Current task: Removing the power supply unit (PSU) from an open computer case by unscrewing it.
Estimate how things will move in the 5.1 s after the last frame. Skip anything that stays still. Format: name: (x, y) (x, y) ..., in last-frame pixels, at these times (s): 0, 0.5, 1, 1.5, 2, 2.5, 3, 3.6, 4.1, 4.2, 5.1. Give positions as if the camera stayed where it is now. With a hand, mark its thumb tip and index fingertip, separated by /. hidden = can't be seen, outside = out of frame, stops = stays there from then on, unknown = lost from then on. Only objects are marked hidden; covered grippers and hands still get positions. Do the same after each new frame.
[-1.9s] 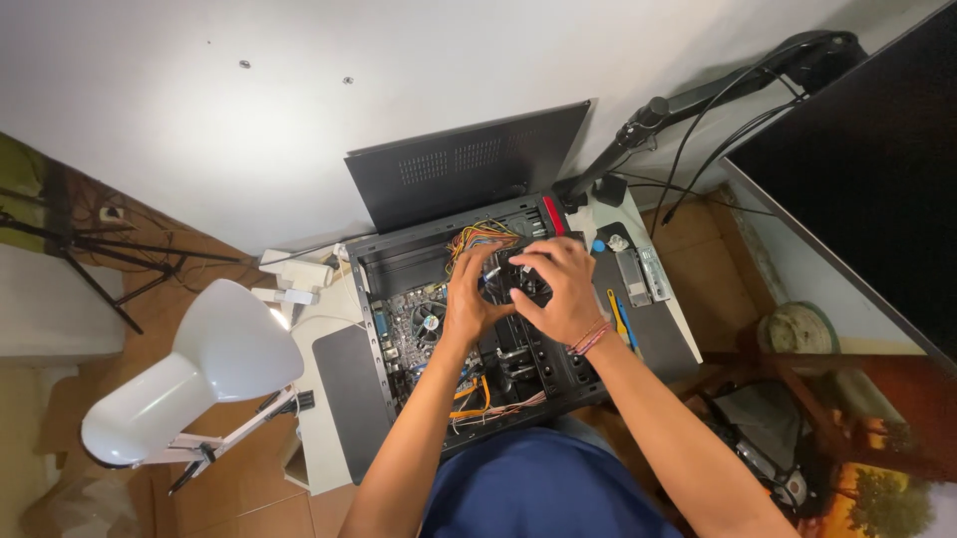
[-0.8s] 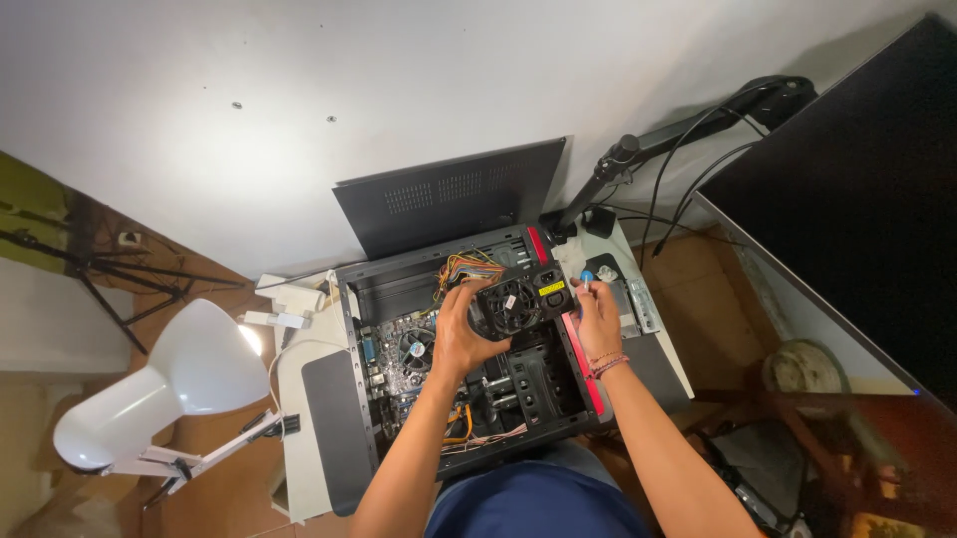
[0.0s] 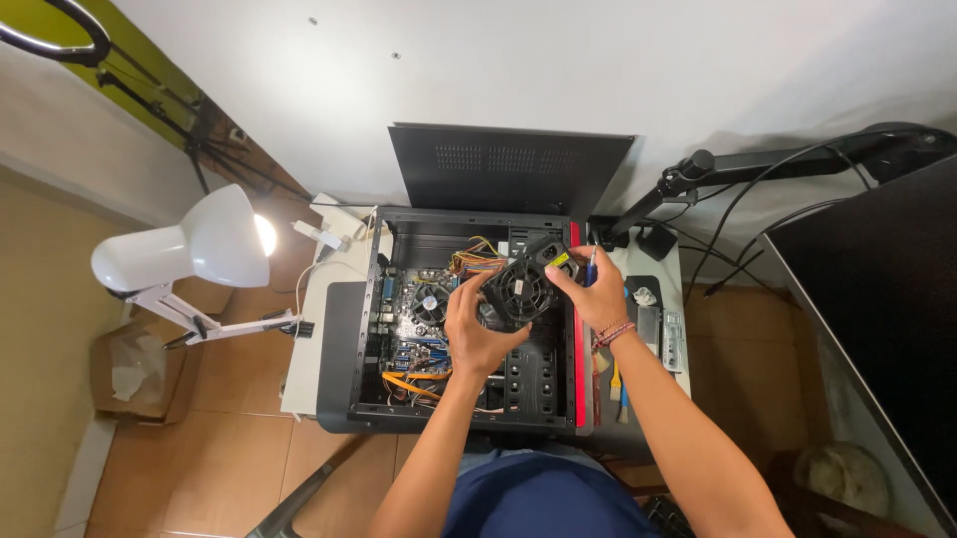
black power supply unit: (526, 282) (531, 277) (529, 257) (530, 254) (534, 254) (534, 254) (533, 255) (533, 253) (532, 256) (532, 257) (538, 238)
blue-handled screwdriver: (592, 266) (593, 261) (592, 251) (528, 279) (521, 278) (516, 277) (512, 275) (515, 277) (508, 283) (509, 284) hidden
left hand: (525, 323)/(492, 271) (532, 323)/(498, 266) (522, 315)/(504, 242) (523, 313)/(506, 244) (526, 312)/(512, 239) (524, 314)/(511, 240) (526, 313)/(510, 241) (530, 320)/(510, 242) (533, 322)/(509, 244) (533, 322)/(508, 247) (536, 311)/(508, 237)
right hand: (550, 272)/(570, 255) (555, 266)/(570, 251) (583, 259)/(594, 229) (518, 279)/(521, 269) (512, 280)/(513, 270) (512, 282)/(515, 273) (511, 274)/(520, 278) (513, 275)/(537, 289) (507, 287)/(531, 288) (509, 292)/(531, 289) (510, 270)/(529, 279)

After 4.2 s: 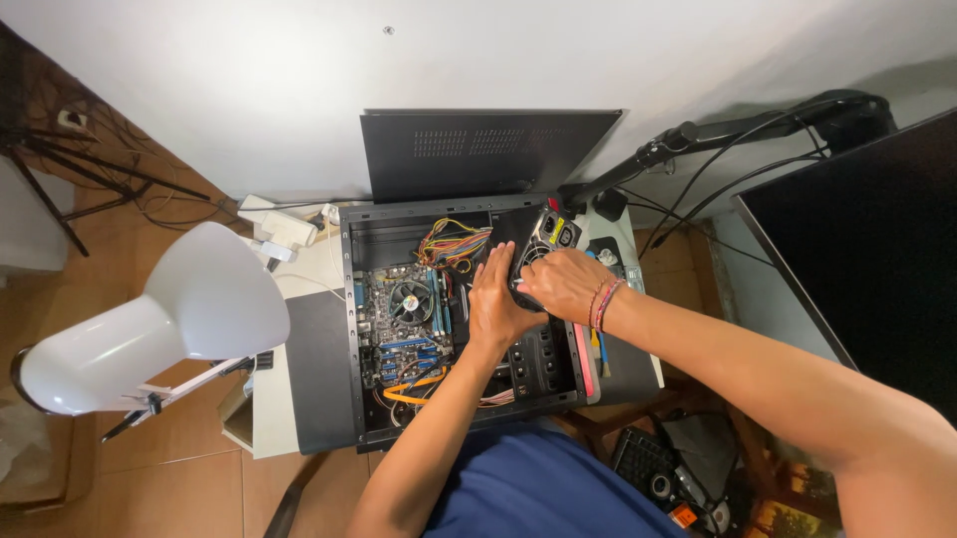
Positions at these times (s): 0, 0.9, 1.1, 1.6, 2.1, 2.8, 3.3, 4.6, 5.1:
black power supply unit: (534, 248) (542, 229) (541, 234) (542, 236) (544, 242) (543, 251) stops
blue-handled screwdriver: (519, 281) hidden hidden hidden hidden (541, 282) (538, 281) stops
right hand: (522, 290)/(543, 283) (520, 267)/(538, 272) (516, 276)/(532, 273) (530, 286)/(530, 277) (528, 287)/(536, 275) (544, 278)/(543, 272) (536, 285)/(551, 287) (541, 289)/(557, 282) (544, 291)/(548, 279)

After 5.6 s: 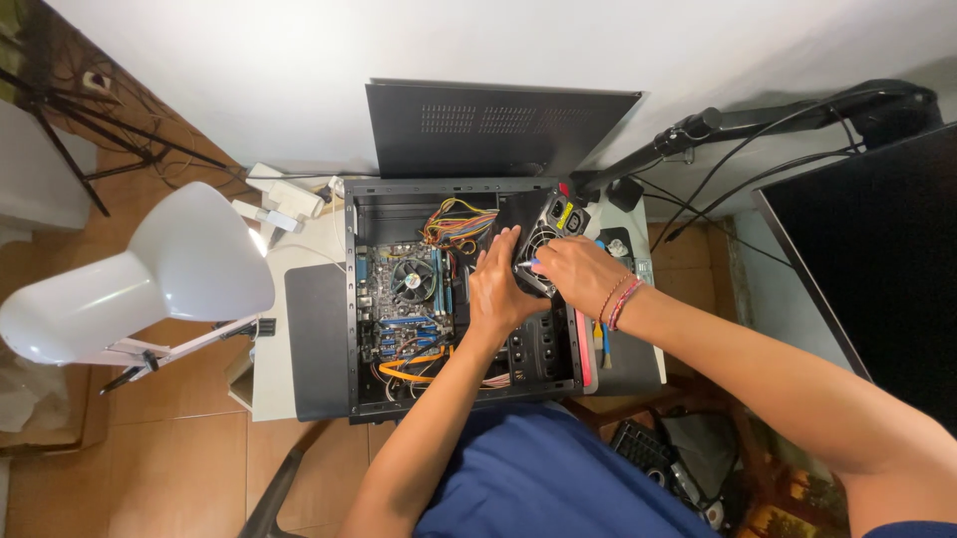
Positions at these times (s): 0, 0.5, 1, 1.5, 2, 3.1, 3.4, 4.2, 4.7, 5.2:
blue-handled screwdriver: (528, 263) (530, 265) (529, 264) (531, 263) (528, 265) (528, 264) (532, 264) (550, 268) (546, 281) (542, 276)
left hand: (546, 302)/(515, 227) (546, 302)/(515, 227) (547, 301)/(517, 226) (546, 302)/(518, 226) (549, 303)/(519, 226) (547, 303)/(518, 227) (548, 304)/(518, 226) (547, 302)/(519, 225) (539, 281)/(520, 227) (542, 278)/(522, 224)
right hand: (534, 270)/(552, 272) (540, 274)/(542, 264) (533, 265)/(550, 264) (543, 275)/(548, 269) (534, 267)/(553, 268) (536, 275)/(544, 266) (538, 271)/(542, 262) (541, 275)/(547, 268) (527, 276)/(526, 259) (532, 270)/(532, 260)

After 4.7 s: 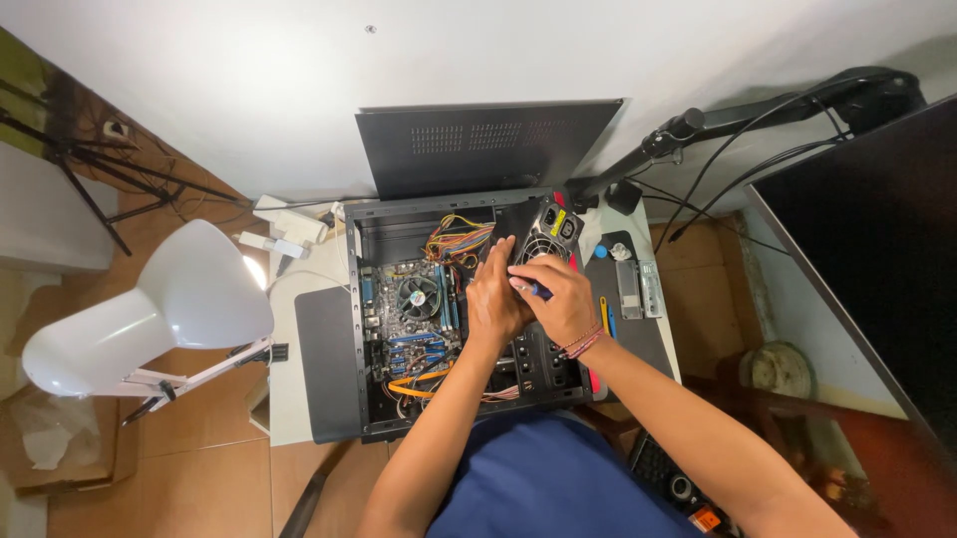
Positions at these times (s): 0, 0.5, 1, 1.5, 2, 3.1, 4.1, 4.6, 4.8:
blue-handled screwdriver: (537, 288) (533, 284) (522, 287) (534, 288) (530, 282) (531, 287) (586, 274) (655, 333) (654, 333)
left hand: (533, 288)/(508, 237) (535, 285)/(510, 234) (539, 297)/(510, 234) (529, 288)/(509, 232) (521, 273)/(508, 230) (525, 277)/(510, 229) (545, 306)/(514, 228) (547, 308)/(522, 232) (551, 307)/(527, 232)
right hand: (517, 285)/(515, 269) (523, 279)/(521, 269) (524, 279)/(517, 272) (515, 279)/(520, 262) (515, 273)/(520, 264) (513, 274)/(515, 261) (569, 257)/(579, 244) (634, 325)/(646, 327) (633, 326)/(644, 329)

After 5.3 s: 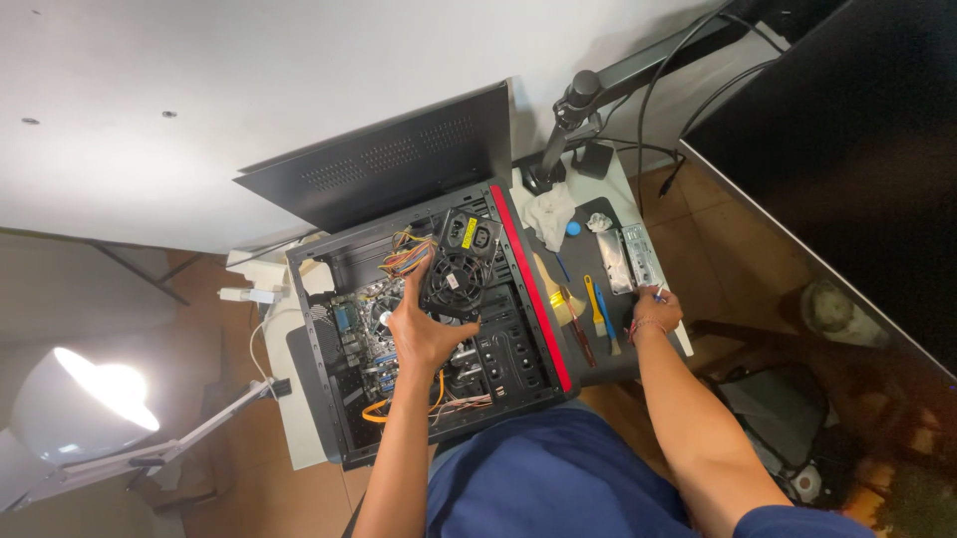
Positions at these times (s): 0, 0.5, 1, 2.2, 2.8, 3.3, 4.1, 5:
black power supply unit: (459, 266) (465, 253) (442, 255) (456, 251) (434, 253) (450, 249) (451, 250) (459, 249)
blue-handled screwdriver: (658, 293) (587, 271) (483, 284) (512, 286) (515, 315) (502, 316) (480, 317) (495, 295)
left hand: (475, 324)/(426, 254) (479, 314)/(427, 246) (473, 310)/(412, 253) (468, 318)/(423, 236) (456, 276)/(423, 242) (466, 270)/(423, 213) stops
right hand: (642, 286)/(652, 291) (565, 270)/(574, 282) (459, 291)/(463, 259) (490, 278)/(498, 259) (497, 310)/(505, 302) (483, 313)/(494, 304) (465, 316)/(477, 308) (484, 303)/(507, 297)

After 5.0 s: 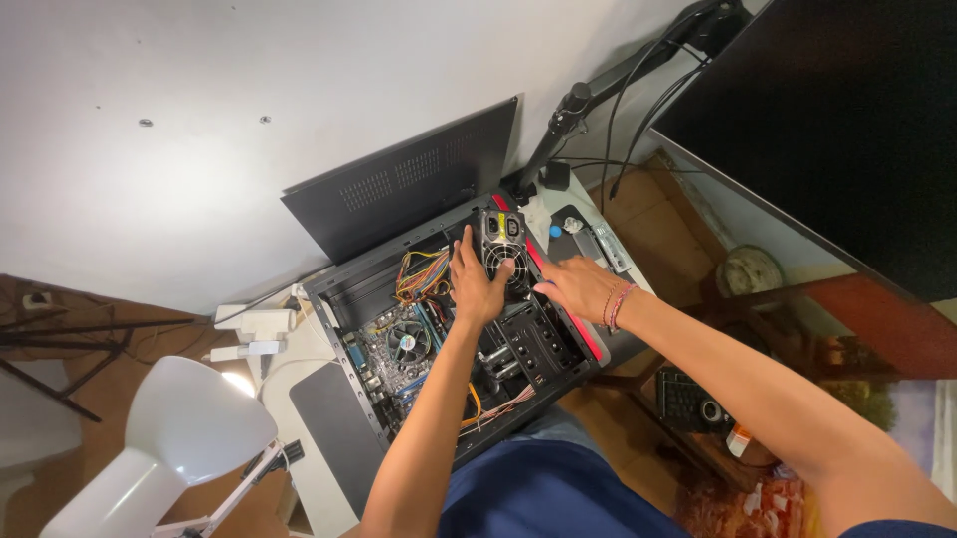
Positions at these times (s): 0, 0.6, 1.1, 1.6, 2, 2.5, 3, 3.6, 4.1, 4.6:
right hand: (538, 289)/(553, 282) (540, 292)/(556, 302) (539, 294)/(558, 295) (546, 297)/(552, 294) (541, 293)/(556, 301) (537, 299)/(559, 303) (556, 303)/(558, 300) (543, 294)/(553, 311) (540, 304)/(557, 302) (559, 315)/(551, 306)

